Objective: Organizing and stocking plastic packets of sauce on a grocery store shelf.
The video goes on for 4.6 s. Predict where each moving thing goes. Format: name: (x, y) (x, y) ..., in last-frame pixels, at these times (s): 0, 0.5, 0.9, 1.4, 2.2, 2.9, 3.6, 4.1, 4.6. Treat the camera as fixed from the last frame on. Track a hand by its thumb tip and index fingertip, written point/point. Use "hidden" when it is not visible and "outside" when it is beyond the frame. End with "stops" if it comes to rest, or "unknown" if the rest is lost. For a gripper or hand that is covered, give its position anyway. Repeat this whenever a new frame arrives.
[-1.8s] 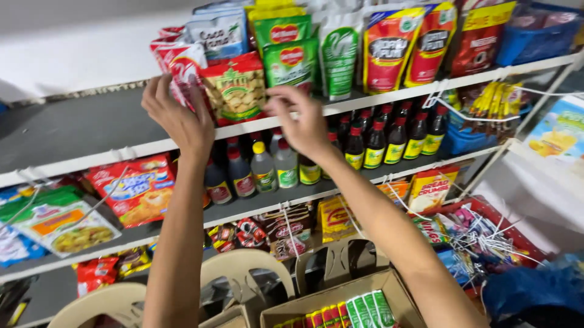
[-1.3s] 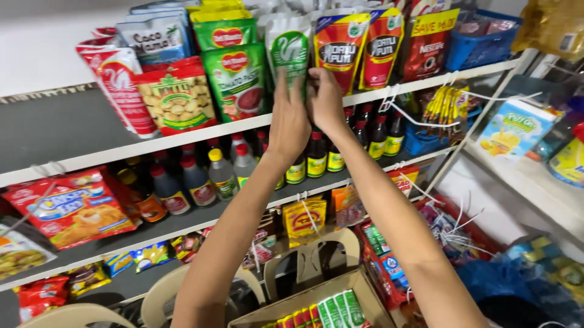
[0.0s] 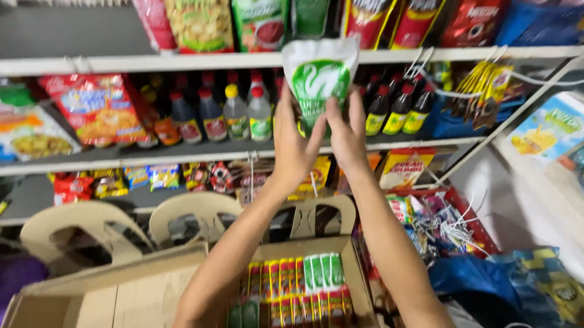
green and white Silver Swan vinegar pouch: (319, 84) (274, 224) (276, 268) (270, 300) (256, 323) (254, 319) (255, 320) (255, 310) (249, 322)
left hand: (323, 118)/(286, 81) (275, 230)/(270, 229) (289, 297)/(280, 274) (279, 327)/(264, 298) outside outside/(247, 306) (250, 327)/(247, 302) (261, 319)/(249, 293) (271, 258)/(267, 246)
right hand: (331, 98)/(333, 83) (292, 223)/(289, 222) (296, 264)/(293, 266) (278, 286)/(277, 283) (264, 308)/(263, 306) (261, 312)/(252, 292) (276, 306)/(255, 294) (264, 318)/(263, 292) (276, 258)/(277, 233)

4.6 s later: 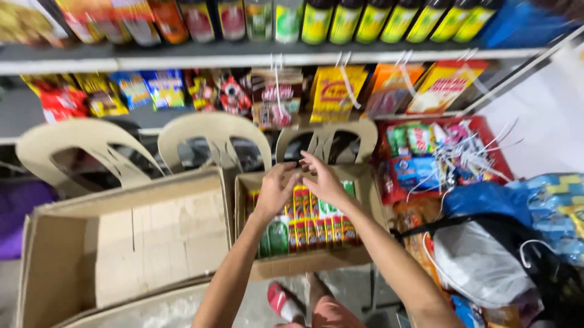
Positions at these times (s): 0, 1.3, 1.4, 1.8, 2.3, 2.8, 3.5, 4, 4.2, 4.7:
left hand: (298, 177)/(294, 164) outside outside outside outside outside outside outside outside outside
right hand: (301, 178)/(303, 152) outside outside outside outside outside outside outside outside (343, 17)/outside

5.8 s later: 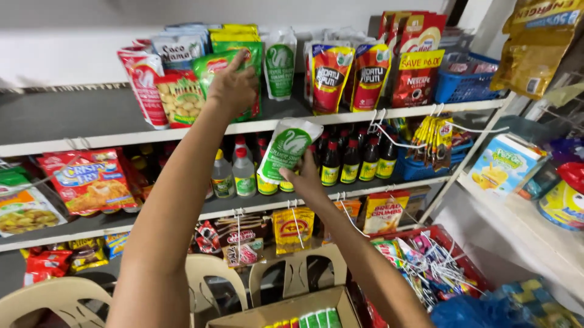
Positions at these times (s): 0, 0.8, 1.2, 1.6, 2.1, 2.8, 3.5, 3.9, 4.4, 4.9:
green and white Silver Swan vinegar pouch: (287, 150) (283, 169) (279, 209) (278, 284) outside outside outside outside outside outside
green Del Monte tomato paste pouch: (224, 84) (238, 99) stops
left hand: (245, 100)/(246, 97) (258, 152)/(258, 141) (284, 238)/(270, 213) (294, 320)/(268, 284) outside outside outside outside outside outside
right hand: (281, 170)/(292, 145) (281, 191)/(288, 170) (287, 232)/(293, 211) (290, 297)/(291, 278) outside outside outside outside outside outside

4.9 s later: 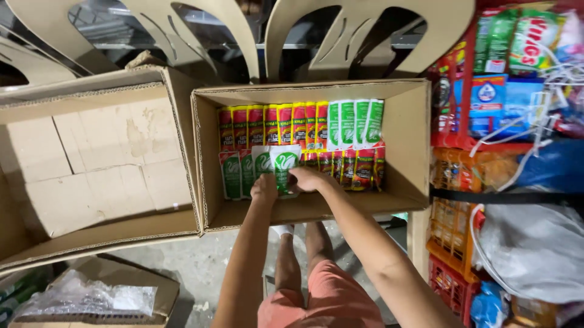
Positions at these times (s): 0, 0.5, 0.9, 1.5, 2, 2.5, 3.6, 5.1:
green and white Silver Swan vinegar pouch: (286, 169) (296, 186) stops
left hand: (272, 187)/(272, 185) (299, 177)/(292, 167) (338, 162)/(339, 142) unknown
right hand: (290, 191)/(290, 179) (304, 180)/(302, 167) (337, 157)/(340, 134) unknown

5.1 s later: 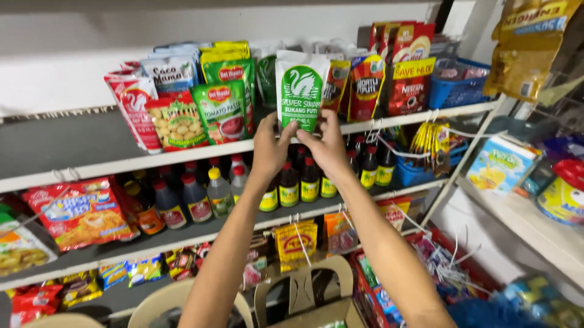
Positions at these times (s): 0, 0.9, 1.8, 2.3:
green and white Silver Swan vinegar pouch: (301, 92) (303, 251) outside outside
left hand: (295, 124)/(283, 115) (307, 298)/(298, 270) outside outside
right hand: (298, 132)/(311, 113) (303, 287)/(301, 261) outside outside

